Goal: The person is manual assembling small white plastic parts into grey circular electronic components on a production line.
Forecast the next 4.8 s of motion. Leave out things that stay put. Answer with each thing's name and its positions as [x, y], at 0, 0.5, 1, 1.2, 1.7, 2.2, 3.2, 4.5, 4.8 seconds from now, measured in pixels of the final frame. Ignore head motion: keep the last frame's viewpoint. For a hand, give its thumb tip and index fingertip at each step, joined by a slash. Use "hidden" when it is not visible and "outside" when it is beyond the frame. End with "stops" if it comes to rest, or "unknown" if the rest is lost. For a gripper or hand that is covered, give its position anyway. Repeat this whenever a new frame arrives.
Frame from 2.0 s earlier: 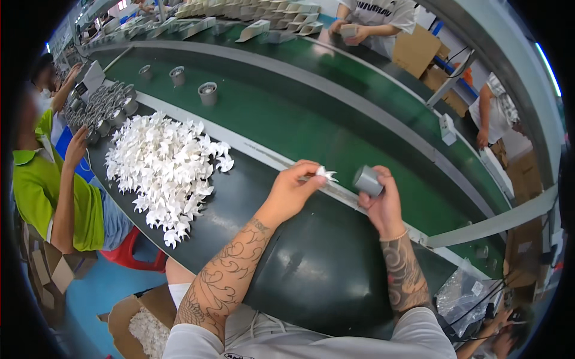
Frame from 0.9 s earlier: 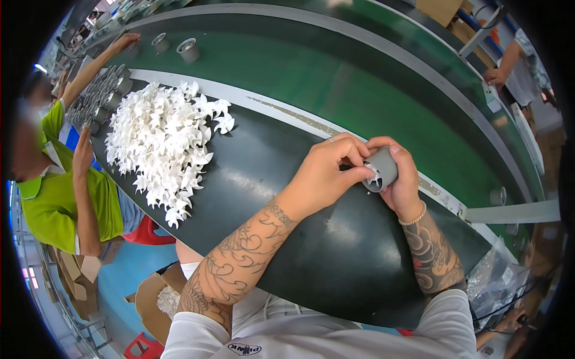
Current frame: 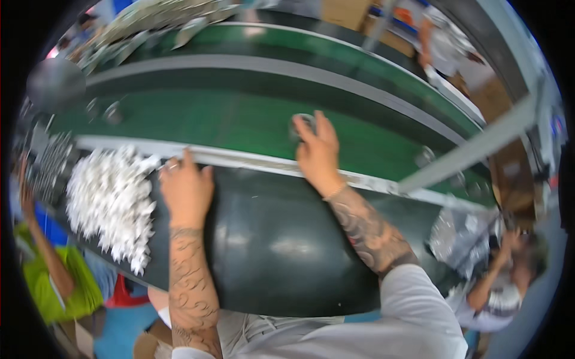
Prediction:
grey cylindrical fan housing: [303, 127] [175, 122] stops
grey cylindrical fan housing: [425, 157] [425, 157] [450, 206] [413, 227] [298, 182] [291, 184] [251, 138] stops
grey cylindrical fan housing: hidden hidden hidden hidden hidden hidden hidden [381, 230] [302, 163]
white plastic fan impeller: hidden hidden [217, 151] [227, 160] [299, 192] [298, 191] hidden hidden hidden
left hand: [205, 170]/[185, 149] [198, 160]/[193, 150] [222, 155]/[220, 148] [232, 162]/[229, 151] [290, 196]/[295, 187] [292, 193]/[285, 187] [209, 158]/[204, 142] [226, 210]/[236, 205] [234, 214]/[231, 200]
right hand: [307, 143]/[300, 118] [455, 168]/[459, 165] [461, 191]/[457, 190] [431, 198]/[412, 214] [310, 157]/[293, 168] [307, 158]/[291, 171] [377, 177]/[379, 155] [398, 202]/[371, 229] [315, 133]/[291, 158]

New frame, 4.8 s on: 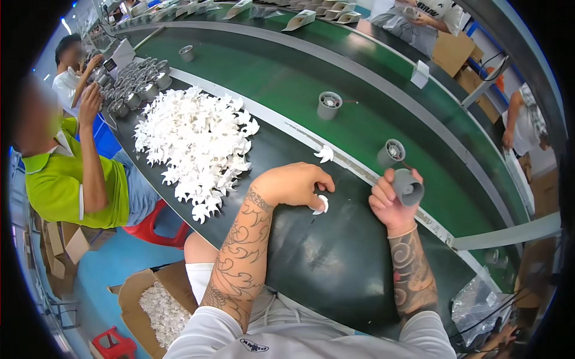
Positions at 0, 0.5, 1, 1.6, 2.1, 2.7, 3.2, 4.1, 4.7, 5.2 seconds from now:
grey cylindrical fan housing: [407, 188] [386, 183] [381, 184] [374, 189] [407, 167] [360, 132] stops
grey cylindrical fan housing: hidden hidden hidden hidden hidden hidden [455, 253] [383, 206] [375, 206] [432, 175]
white plastic fan impeller: [321, 205] [361, 184] [372, 193] hidden hidden hidden hidden hidden hidden hidden
white plastic fan impeller: [324, 153] [324, 153] [324, 153] [324, 153] [315, 152] [344, 162] [358, 170] [384, 207] hidden hidden
left hand: [322, 205]/[323, 192] [354, 193]/[362, 182] [365, 193]/[366, 186] [363, 194]/[351, 182] [313, 158]/[314, 145] [341, 169]/[350, 155] [357, 176]/[359, 167] [375, 210]/[373, 204] [368, 210]/[358, 198] [294, 130]/[277, 112]
right hand: [416, 167]/[393, 179] [403, 169]/[376, 167] [393, 168]/[368, 166] [379, 176]/[362, 172] [392, 171]/[412, 156] [480, 234]/[483, 233] [473, 249]/[465, 235] [401, 184]/[379, 188] [391, 189]/[380, 188] [430, 181]/[447, 165]

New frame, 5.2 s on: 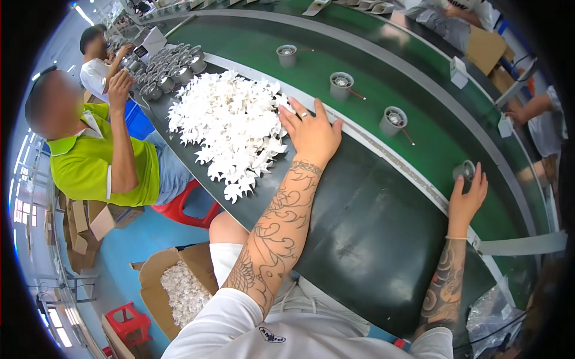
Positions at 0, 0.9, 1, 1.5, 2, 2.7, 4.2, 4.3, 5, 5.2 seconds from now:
grey cylindrical fan housing: [464, 173] [450, 159] stops
grey cylindrical fan housing: hidden [504, 258] [493, 270] [415, 204] [404, 207] [399, 206] [433, 155] stops
grey cylindrical fan housing: hidden hidden hidden hidden hidden hidden [490, 280] [486, 285] [430, 211] [429, 214]
white plastic fan impeller: hidden [381, 154] [385, 153] [421, 206] [417, 209] hidden hidden hidden hidden hidden
white plastic fan impeller: hidden hidden hidden hidden hidden hidden [358, 197] [364, 197] [424, 212] [423, 219]
left hand: [332, 116]/[315, 98] [384, 161]/[385, 154] [389, 161]/[389, 155] [415, 208]/[422, 199] [409, 207]/[417, 201] [407, 206]/[403, 196] [358, 202]/[362, 194] [361, 203]/[366, 194] [418, 214]/[423, 208] [417, 217]/[421, 210]
right hand: [463, 179]/[480, 165] [513, 260]/[513, 254] [511, 268]/[505, 258] [446, 190]/[426, 187] [440, 188]/[418, 186] [430, 191]/[414, 187] [505, 267]/[493, 265] [499, 273]/[483, 273] [450, 194]/[424, 197] [448, 197]/[424, 199]

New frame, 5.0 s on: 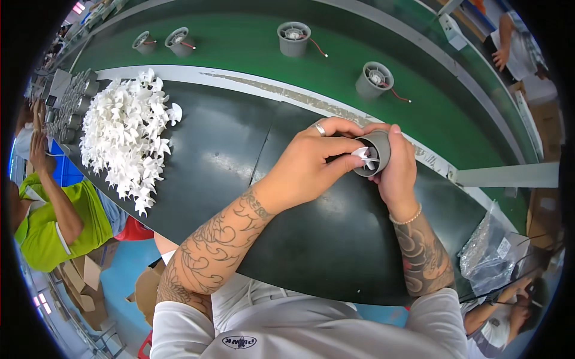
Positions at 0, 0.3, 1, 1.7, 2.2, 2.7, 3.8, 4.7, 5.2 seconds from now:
grey cylindrical fan housing: [372, 153] [371, 160] [377, 149] [411, 104] stops
grey cylindrical fan housing: [510, 191] [510, 191] [510, 191] [510, 191] [508, 197] [506, 202] [366, 156] [413, 109] [365, 80]
white plastic fan impeller: hidden hidden hidden hidden hidden [222, 209] [362, 161] hidden hidden
white plastic fan impeller: hidden hidden hidden hidden [241, 149] [241, 149] [241, 149] [296, 162] [327, 170]
white plastic fan impeller: hidden hidden hidden [173, 166] [195, 179] stops
left hand: [356, 162]/[362, 153] [355, 167]/[359, 157] [354, 164]/[350, 154] [168, 190]/[161, 170] [201, 207]/[192, 198] [236, 220]/[219, 194] [354, 166]/[360, 153] [294, 148]/[282, 132] [317, 173]/[332, 160]
right hand: [398, 123]/[362, 135] [395, 128]/[362, 138] [403, 124]/[389, 122] [472, 211]/[479, 204] [498, 169]/[508, 170] [517, 203]/[514, 198] [392, 128]/[368, 134] [413, 106]/[423, 98] [377, 244]/[381, 245]

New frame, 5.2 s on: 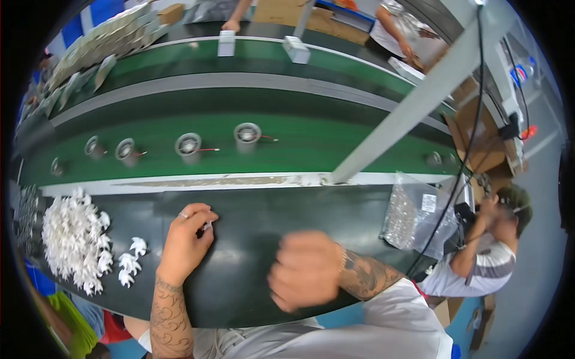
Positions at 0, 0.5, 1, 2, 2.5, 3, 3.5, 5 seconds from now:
grey cylindrical fan housing: [434, 159] [434, 159] [388, 163] [249, 178] [219, 196] [203, 208] [229, 146] [135, 159]
white plastic fan impeller: [208, 225] [224, 213] [239, 206] [216, 197] [220, 204] hidden hidden hidden
left hand: [208, 230]/[212, 216] [227, 219]/[224, 204] [243, 210]/[240, 201] [222, 201]/[222, 189] [226, 210]/[222, 202] [223, 217]/[207, 213] [174, 227]/[165, 208] outside
right hand: [274, 265]/[279, 264] [433, 141]/[434, 143] [416, 152]/[426, 149] [277, 148]/[251, 153] [242, 165]/[223, 183] [232, 185]/[222, 194] [247, 155]/[245, 126] [257, 139]/[264, 118]

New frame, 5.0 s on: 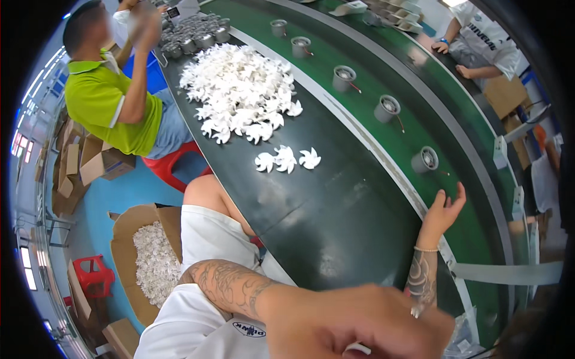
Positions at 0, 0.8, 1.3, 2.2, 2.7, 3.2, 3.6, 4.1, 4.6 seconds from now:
grey cylindrical fan housing: hidden [504, 312] [496, 312] [482, 312] [411, 191] [401, 190] stops
white plastic fan impeller: [310, 159] [316, 177] [409, 238] [406, 206] [398, 190] [394, 197] stops
left hand: outside [311, 180]/[314, 171] [397, 235]/[403, 230] [403, 212]/[406, 206] [394, 195]/[401, 188] [386, 201]/[390, 192] [387, 203]/[389, 195] [388, 204]/[382, 195] [388, 197]/[379, 187]
right hand: [443, 190]/[459, 182] [468, 295]/[470, 292] [496, 296]/[496, 285] [500, 314]/[490, 302] [431, 182]/[414, 177] [414, 181]/[396, 181] [415, 183]/[397, 182] [413, 182]/[395, 183] [414, 177]/[406, 174]

